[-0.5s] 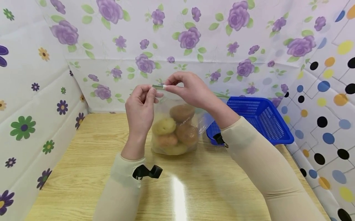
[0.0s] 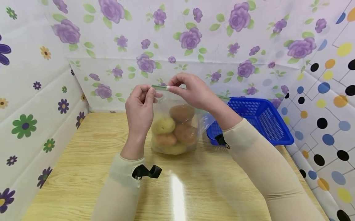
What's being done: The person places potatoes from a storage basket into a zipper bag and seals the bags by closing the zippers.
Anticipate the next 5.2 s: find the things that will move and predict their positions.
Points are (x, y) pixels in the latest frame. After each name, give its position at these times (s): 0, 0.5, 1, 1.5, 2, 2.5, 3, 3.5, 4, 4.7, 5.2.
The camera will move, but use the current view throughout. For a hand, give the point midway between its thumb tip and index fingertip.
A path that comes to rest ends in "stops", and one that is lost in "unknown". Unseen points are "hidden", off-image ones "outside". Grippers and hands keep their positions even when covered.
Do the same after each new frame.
left hand: (153, 89) (153, 90) (151, 90) (149, 90) (148, 90) (147, 91) (146, 91) (146, 90) (145, 90) stops
right hand: (168, 90) (173, 91) (176, 91) (180, 91) (182, 92) (186, 92) (190, 92) (194, 93) (197, 92) (203, 93) (208, 93)

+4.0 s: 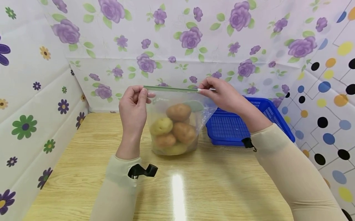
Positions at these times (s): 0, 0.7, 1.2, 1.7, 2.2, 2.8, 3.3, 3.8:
clear zipper bag of potatoes: (176, 120) (177, 120) (176, 120) (176, 120) (176, 120) (176, 123) (177, 133) (176, 126)
left hand: (146, 90) (145, 90) (144, 90) (142, 90) (142, 90) (137, 95) (140, 95) (148, 92)
right hand: (198, 92) (204, 92) (209, 92) (215, 93) (217, 93) (220, 96) (217, 98) (205, 91)

